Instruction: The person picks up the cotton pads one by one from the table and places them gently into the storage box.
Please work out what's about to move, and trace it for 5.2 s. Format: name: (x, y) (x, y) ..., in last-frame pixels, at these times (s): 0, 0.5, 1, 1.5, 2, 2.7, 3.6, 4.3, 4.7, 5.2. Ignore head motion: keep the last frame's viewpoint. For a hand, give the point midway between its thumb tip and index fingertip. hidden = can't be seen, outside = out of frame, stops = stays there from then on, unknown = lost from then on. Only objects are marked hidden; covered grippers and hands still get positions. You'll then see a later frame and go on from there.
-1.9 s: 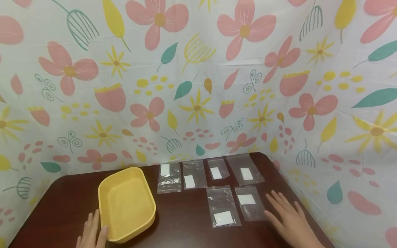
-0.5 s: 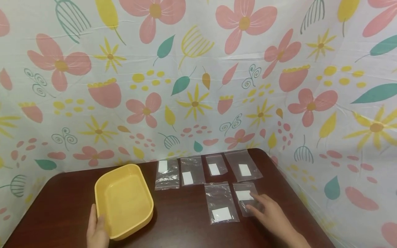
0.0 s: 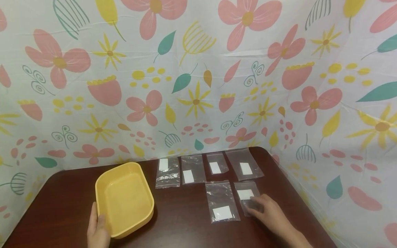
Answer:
small clear zip bag with white cotton pad: (248, 198) (248, 198) (247, 197) (247, 197) (246, 196) (243, 191) (243, 185) (229, 182) (220, 180) (206, 179)
right hand: (255, 204) (255, 206) (256, 206) (256, 206) (258, 204) (256, 196) (258, 189) (244, 185) (234, 183) (220, 183)

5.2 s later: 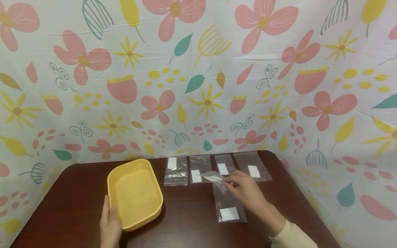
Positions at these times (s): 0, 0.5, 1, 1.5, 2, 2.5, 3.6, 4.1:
small clear zip bag with white cotton pad: (215, 179) (200, 180) (179, 180) (156, 186) (135, 191) (129, 193) (131, 200) (132, 201)
right hand: (229, 184) (214, 184) (193, 182) (169, 187) (147, 191) (140, 192) (147, 205) (145, 203)

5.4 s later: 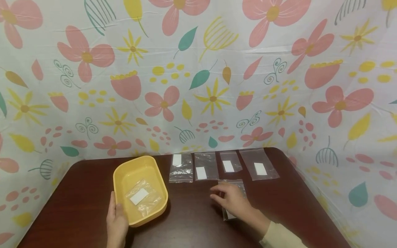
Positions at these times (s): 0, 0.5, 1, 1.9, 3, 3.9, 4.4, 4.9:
clear zip bag with white cotton pad: (233, 203) (233, 203) (232, 199) (232, 199) (232, 200) (232, 200) (230, 195) (229, 189)
right hand: (217, 194) (240, 197) (242, 198) (242, 200) (242, 203) (242, 202) (240, 192) (241, 186)

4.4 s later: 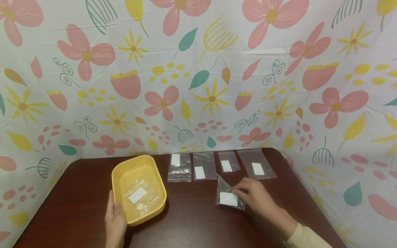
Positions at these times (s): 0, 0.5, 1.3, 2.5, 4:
clear zip bag with white cotton pad: (229, 194) (228, 186) (226, 184) (191, 178) (141, 185)
right hand: (239, 192) (239, 185) (236, 182) (200, 173) (149, 180)

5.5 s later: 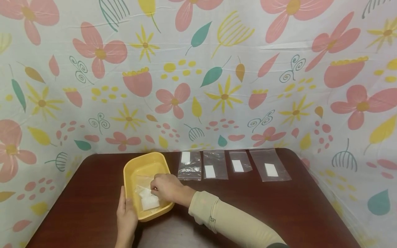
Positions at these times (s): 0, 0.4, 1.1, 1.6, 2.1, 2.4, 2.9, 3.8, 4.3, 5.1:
right hand: (160, 193) (158, 193) (169, 191) (207, 192) (244, 198) (251, 197) (256, 186) (276, 167) (276, 169) (278, 170)

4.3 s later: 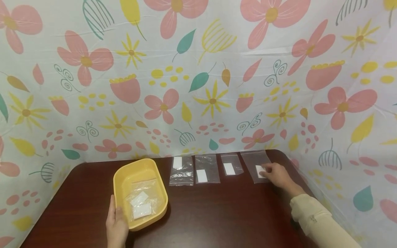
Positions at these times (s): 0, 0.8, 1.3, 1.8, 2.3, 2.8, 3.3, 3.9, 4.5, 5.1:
large clear zip bag with white cotton pad: (257, 166) (258, 165) (258, 164) (257, 165) (255, 163) (250, 165) (248, 167) (238, 167) (208, 168) (175, 172)
right hand: (267, 170) (268, 171) (269, 171) (269, 169) (267, 168) (263, 170) (261, 171) (250, 171) (222, 173) (189, 176)

